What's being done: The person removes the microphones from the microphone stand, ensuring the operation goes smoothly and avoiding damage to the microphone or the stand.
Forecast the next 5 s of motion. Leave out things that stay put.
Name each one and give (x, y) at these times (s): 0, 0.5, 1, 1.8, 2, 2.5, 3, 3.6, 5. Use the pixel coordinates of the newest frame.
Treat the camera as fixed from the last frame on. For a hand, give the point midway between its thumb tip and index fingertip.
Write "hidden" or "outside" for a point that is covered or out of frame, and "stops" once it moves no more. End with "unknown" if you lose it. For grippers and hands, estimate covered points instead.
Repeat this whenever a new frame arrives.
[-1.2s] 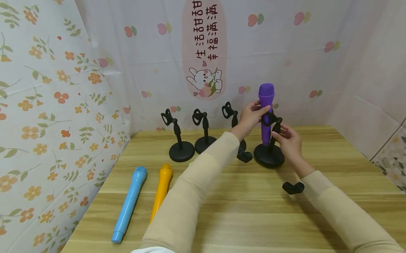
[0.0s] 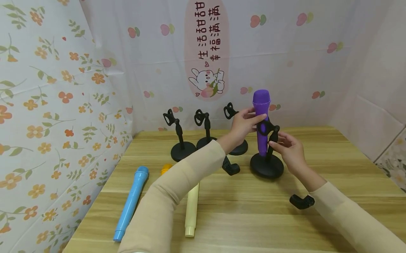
purple microphone: (262, 123) (262, 127) (261, 130) (260, 136) (260, 137) (260, 139) stops
black microphone stand: (270, 151) (270, 155) (270, 160) (270, 165) stops
left hand: (265, 111) (265, 115) (265, 119) (265, 124) (264, 125) (264, 128) stops
right hand: (274, 137) (274, 142) (274, 146) (273, 152) (273, 152) (273, 154) stops

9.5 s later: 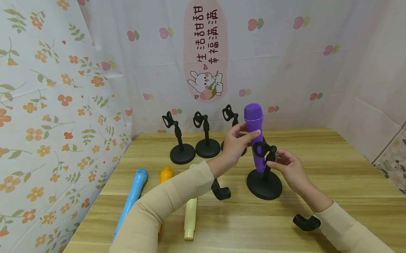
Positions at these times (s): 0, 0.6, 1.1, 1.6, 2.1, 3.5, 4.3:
purple microphone: (257, 138) (257, 137) (256, 137) (255, 137) (255, 136) (253, 135) (249, 135)
left hand: (259, 127) (258, 126) (258, 125) (257, 126) (256, 125) (253, 124) (250, 125)

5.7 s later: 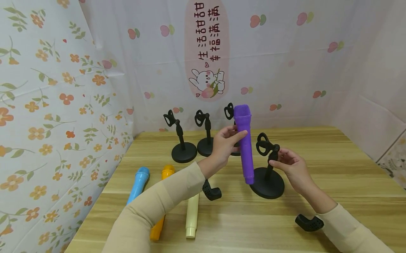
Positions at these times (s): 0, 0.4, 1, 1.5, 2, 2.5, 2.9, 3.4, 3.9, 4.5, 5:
purple microphone: (246, 143) (243, 147) (239, 155) (235, 162) (231, 169) (230, 176) (229, 180) (229, 185) (229, 190) (229, 194) (228, 195)
black microphone stand: (270, 167) (270, 168) (269, 167) (270, 167) (270, 167) (272, 163) (274, 153) (275, 141) (276, 132) (275, 127) (273, 126)
left hand: (247, 129) (245, 131) (240, 137) (236, 144) (233, 151) (232, 157) (231, 161) (230, 165) (231, 170) (231, 175) (229, 176)
right hand: (275, 157) (275, 157) (275, 157) (275, 157) (275, 156) (277, 152) (279, 143) (280, 131) (281, 120) (279, 115) (277, 114)

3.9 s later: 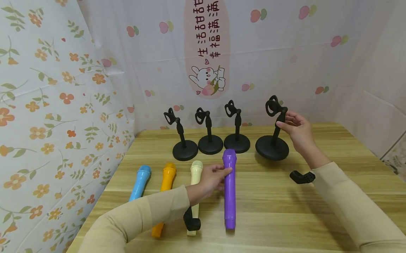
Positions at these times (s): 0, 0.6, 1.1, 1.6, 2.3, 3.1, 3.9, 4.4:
purple microphone: (230, 188) (230, 192) (228, 193) (230, 194) (229, 195) stops
left hand: (232, 168) (231, 173) (230, 174) stops

